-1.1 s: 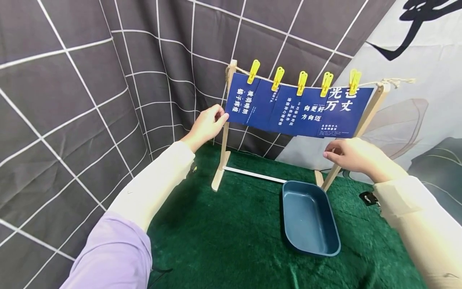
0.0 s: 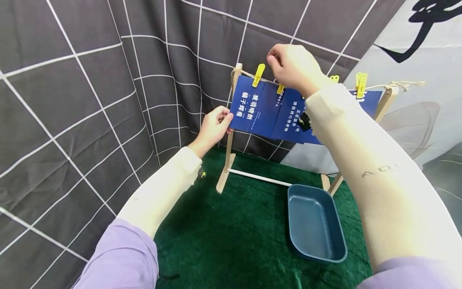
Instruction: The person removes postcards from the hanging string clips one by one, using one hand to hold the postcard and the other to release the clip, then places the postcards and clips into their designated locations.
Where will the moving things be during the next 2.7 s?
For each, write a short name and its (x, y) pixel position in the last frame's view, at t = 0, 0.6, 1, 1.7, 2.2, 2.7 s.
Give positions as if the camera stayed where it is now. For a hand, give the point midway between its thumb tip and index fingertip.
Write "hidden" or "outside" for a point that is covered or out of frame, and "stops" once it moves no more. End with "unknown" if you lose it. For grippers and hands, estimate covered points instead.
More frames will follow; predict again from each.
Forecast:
blue postcard with two columns of white text: (247, 105) (247, 106) (242, 131) (243, 187) (235, 203) (231, 209)
left hand: (235, 115) (236, 117) (230, 140) (230, 191) (229, 198) (224, 209)
right hand: (272, 56) (262, 65) (263, 64) (268, 57) (276, 57) (286, 58)

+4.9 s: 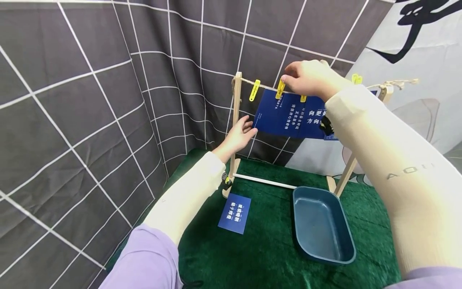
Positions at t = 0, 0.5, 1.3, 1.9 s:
blue postcard with small white text: (269, 112) (270, 116) (267, 139) (249, 175)
left hand: (255, 121) (262, 125) (257, 148) (241, 175)

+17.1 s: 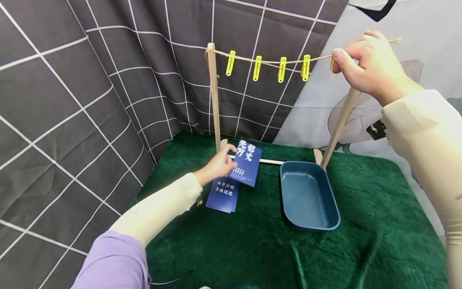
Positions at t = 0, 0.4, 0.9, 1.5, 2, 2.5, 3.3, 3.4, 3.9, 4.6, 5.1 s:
blue postcard reading 光芒万丈: (245, 163) (224, 189) (225, 192) (224, 192) (224, 192) (224, 192) (224, 192) (224, 192) (226, 192) (225, 185) (265, 187)
left hand: (240, 159) (221, 185) (222, 193) (212, 179) (200, 162) (198, 170) (213, 179) (218, 183) (221, 189) (222, 187) (256, 190)
right hand: (342, 61) (338, 61) (336, 61) (348, 67) (326, 137) (325, 181) (324, 182) (325, 180) (325, 183) (324, 179) (308, 174)

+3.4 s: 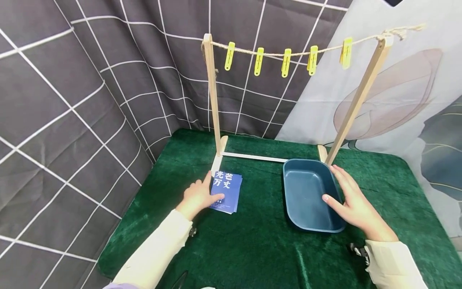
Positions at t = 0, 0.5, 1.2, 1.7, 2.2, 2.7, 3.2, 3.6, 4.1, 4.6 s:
blue postcard reading 光芒万丈: (225, 192) (226, 192) (226, 186) (267, 189) (283, 196) (312, 188) (309, 205) stops
left hand: (218, 183) (221, 189) (222, 188) (258, 191) (270, 200) (227, 189) (217, 194) (216, 197) (218, 198) (220, 197)
right hand: (331, 182) (331, 185) (331, 181) (313, 175) (303, 178) (327, 170) (319, 188) (316, 189) (313, 195) (311, 195)

